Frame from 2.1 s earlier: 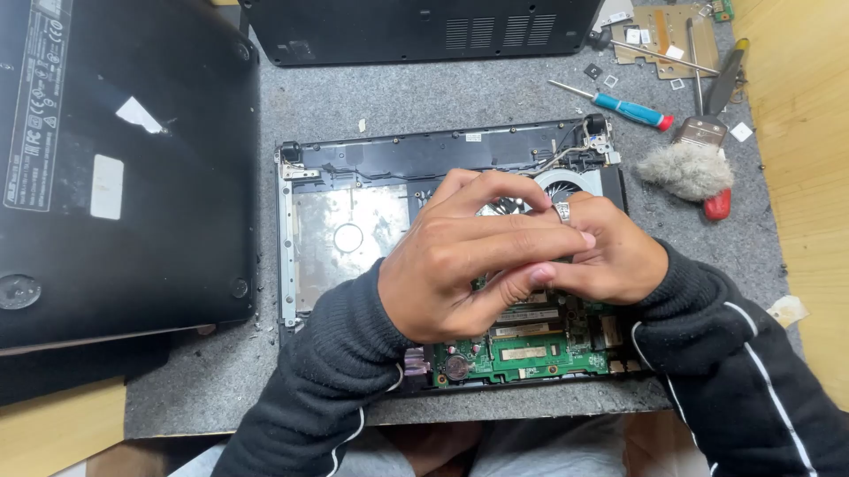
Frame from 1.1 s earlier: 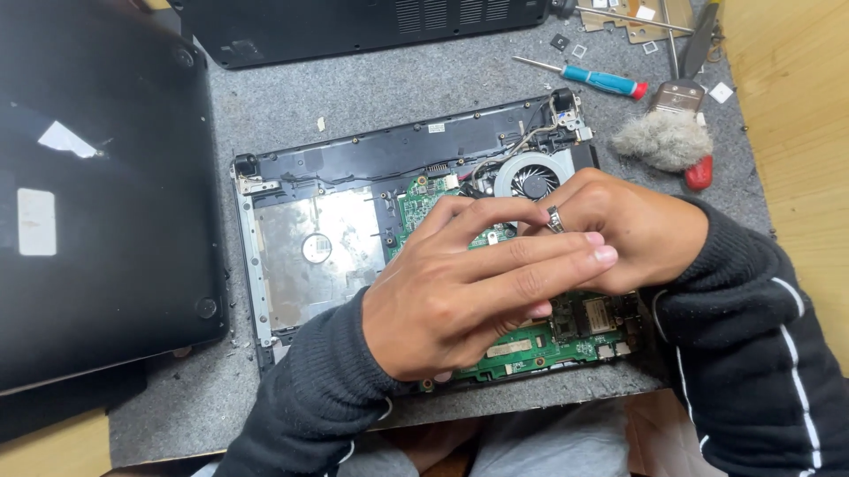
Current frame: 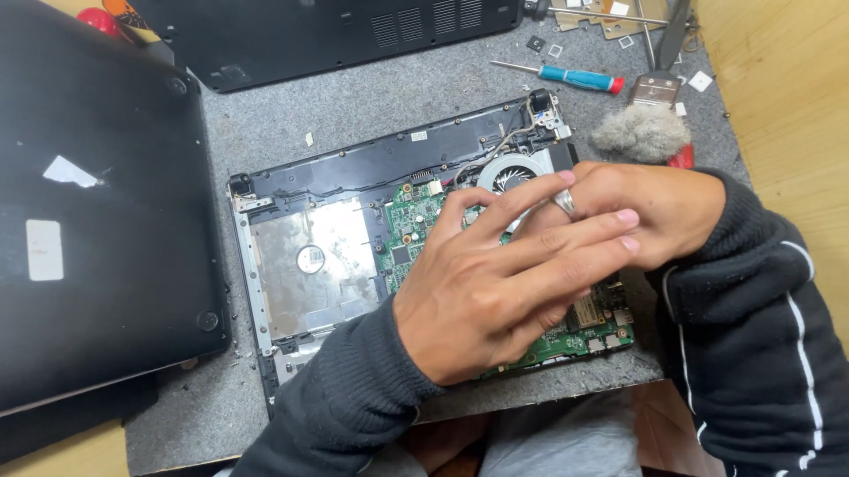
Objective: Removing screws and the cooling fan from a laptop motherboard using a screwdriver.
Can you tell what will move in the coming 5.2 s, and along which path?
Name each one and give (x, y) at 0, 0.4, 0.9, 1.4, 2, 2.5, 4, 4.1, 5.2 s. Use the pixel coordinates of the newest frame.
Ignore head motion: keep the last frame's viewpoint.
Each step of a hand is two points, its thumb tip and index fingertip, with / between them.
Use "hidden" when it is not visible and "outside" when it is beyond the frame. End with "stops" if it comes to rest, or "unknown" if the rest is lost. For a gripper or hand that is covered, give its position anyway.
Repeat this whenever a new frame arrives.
left hand: (558, 282)/(628, 248) (570, 261)/(614, 223) (557, 242)/(599, 206) (561, 281)/(616, 253) (555, 273)/(604, 238) (552, 283)/(607, 240) (557, 275)/(607, 245) (554, 279)/(604, 244) (517, 265)/(560, 223)
right hand: (555, 267)/(548, 271) (567, 270)/(516, 233) (537, 271)/(517, 220) (568, 256)/(519, 264) (555, 251)/(505, 254) (543, 289)/(521, 260) (532, 278)/(504, 243) (551, 260)/(502, 254) (517, 247)/(502, 233)

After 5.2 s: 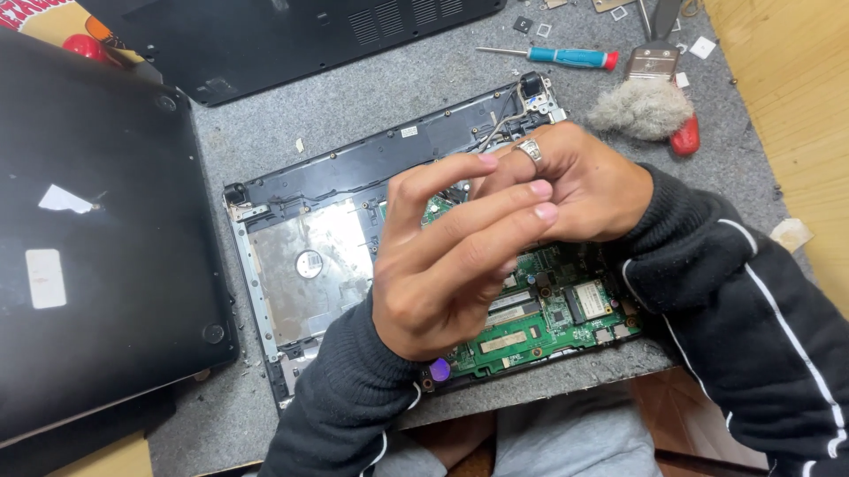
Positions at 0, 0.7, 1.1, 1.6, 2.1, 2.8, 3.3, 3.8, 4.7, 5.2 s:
left hand: (497, 261)/(542, 213) (489, 222)/(528, 183) (485, 226)/(524, 182) (483, 212)/(515, 178) (485, 204)/(524, 170) (481, 203)/(525, 169) (485, 208)/(524, 171) (488, 204)/(527, 169) (485, 211)/(528, 174) (490, 211)/(526, 170)
right hand: (505, 240)/(491, 225) (480, 219)/(496, 221) (480, 223)/(490, 211) (481, 237)/(466, 193) (474, 212)/(472, 197) (488, 204)/(478, 201) (489, 234)/(467, 186) (497, 187)/(462, 192) (490, 211)/(471, 200) (505, 233)/(439, 172)

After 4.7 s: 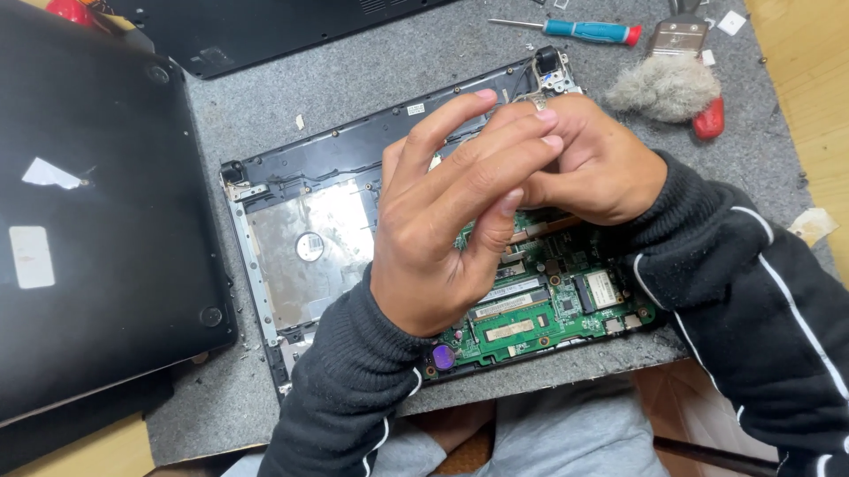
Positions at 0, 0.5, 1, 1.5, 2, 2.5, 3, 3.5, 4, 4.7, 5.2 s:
teal screwdriver with red cap: hidden hidden hidden hidden hidden (555, 40) (574, 59) (487, 161) (490, 161) (489, 162) (477, 129)
left hand: (501, 189)/(548, 150) (507, 190)/(547, 146) (501, 185)/(546, 147) (512, 199)/(551, 150) (501, 193)/(538, 147) (503, 201)/(475, 195) (509, 268)/(494, 247) (453, 165)/(473, 114) (471, 167)/(489, 126) (472, 169)/(485, 121) (467, 170)/(479, 127)
right hand: (503, 191)/(482, 180) (520, 215)/(449, 150) (503, 184)/(466, 180) (487, 225)/(448, 170) (486, 206)/(459, 178) (550, 73)/(547, 28) (528, 67)/(537, 67) (488, 184)/(470, 154) (485, 182)/(470, 161) (489, 185)/(474, 169) (501, 176)/(482, 150)

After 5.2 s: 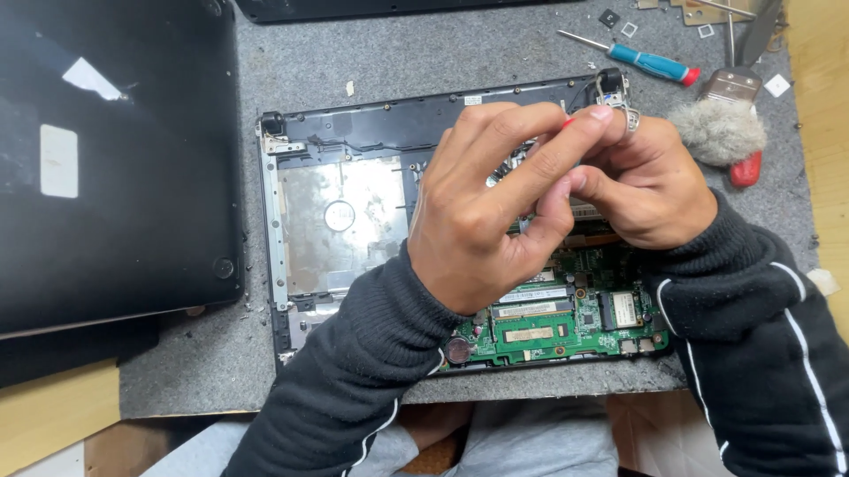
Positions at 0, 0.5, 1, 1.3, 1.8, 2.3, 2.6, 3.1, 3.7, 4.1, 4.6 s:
teal screwdriver with red cap: (566, 126) (573, 126) (575, 132) (567, 145) hidden hidden hidden hidden hidden hidden hidden
left hand: (559, 162)/(596, 120) (553, 172)/(596, 120) (554, 178)/(601, 123) (555, 175)/(597, 141) (567, 219)/(648, 163) (548, 220)/(622, 138) (555, 234)/(640, 149) (546, 230)/(630, 140) (544, 233)/(627, 135) (535, 231)/(621, 134) (539, 235)/(622, 131)
right hand: (567, 178)/(550, 151) (576, 178)/(560, 158) (579, 176)/(554, 166) (576, 186)/(564, 193) (610, 203)/(603, 203) (626, 208)/(609, 122) (666, 187)/(590, 152) (600, 178)/(577, 161) (601, 186)/(580, 141) (597, 175)/(555, 141) (598, 206)/(565, 119)

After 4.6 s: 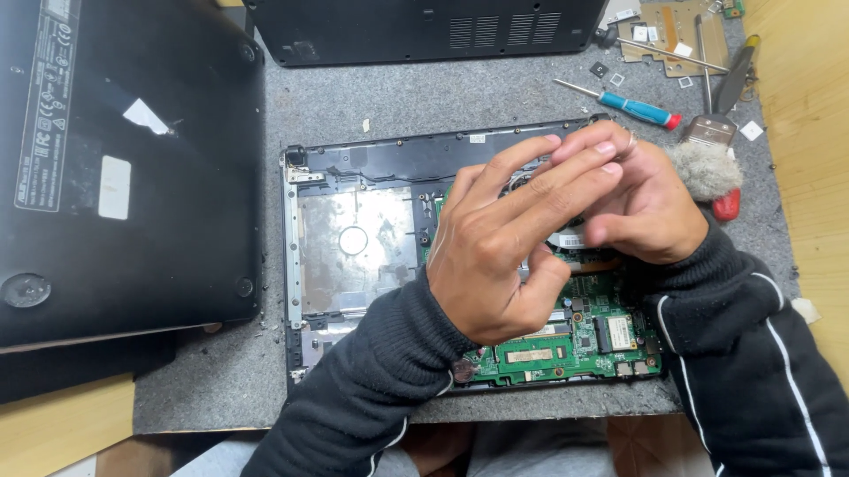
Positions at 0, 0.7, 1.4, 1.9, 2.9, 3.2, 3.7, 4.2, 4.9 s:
left hand: (540, 260)/(611, 171) (543, 261)/(616, 176) (546, 264)/(619, 172) (542, 258)/(615, 173) (546, 242)/(606, 158) (543, 242)/(597, 147) (535, 238)/(584, 132) (537, 240)/(587, 137) (531, 248)/(594, 131)
right hand: (593, 236)/(563, 157) (591, 214)/(557, 173) (618, 210)/(547, 149) (620, 182)/(553, 153) (565, 215)/(569, 200) (551, 179)/(562, 190) (548, 183)/(547, 163) (541, 188)/(544, 163) (554, 179)/(558, 102)

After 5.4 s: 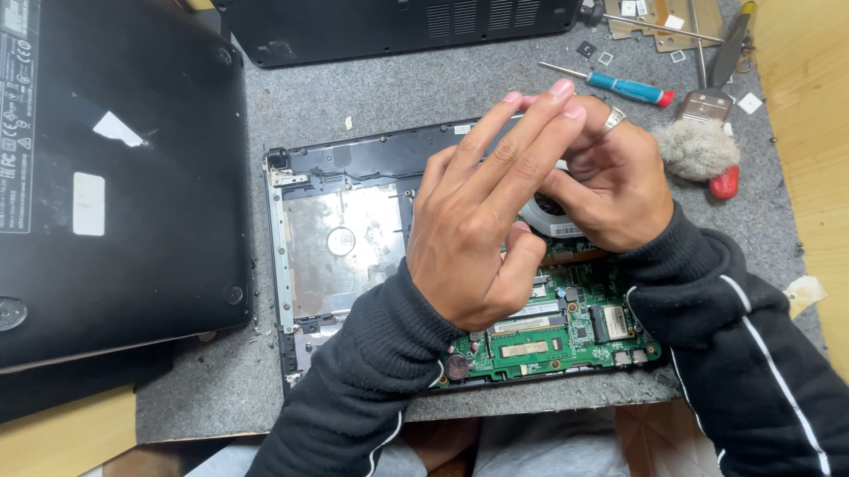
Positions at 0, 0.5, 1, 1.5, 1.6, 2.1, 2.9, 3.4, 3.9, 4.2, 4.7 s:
teal screwdriver with red cap: hidden hidden hidden hidden hidden hidden hidden hidden (570, 142) (585, 128) (657, 155)
left hand: (521, 242)/(575, 120) (520, 239)/(562, 118) (517, 241)/(563, 112) (515, 241)/(559, 113) (517, 238)/(558, 111) (514, 242)/(561, 111) (518, 241)/(562, 119) (517, 247)/(579, 129) (510, 222)/(536, 110) (504, 219)/(516, 186) (499, 221)/(503, 200)
right hand: (532, 165)/(528, 101) (530, 186)/(542, 86) (533, 172)/(523, 106) (529, 172)/(537, 95) (540, 159)/(529, 93) (529, 184)/(547, 86) (554, 160)/(555, 59) (541, 172)/(534, 149) (525, 162)/(545, 143) (542, 143)/(554, 127) (622, 196)/(631, 169)

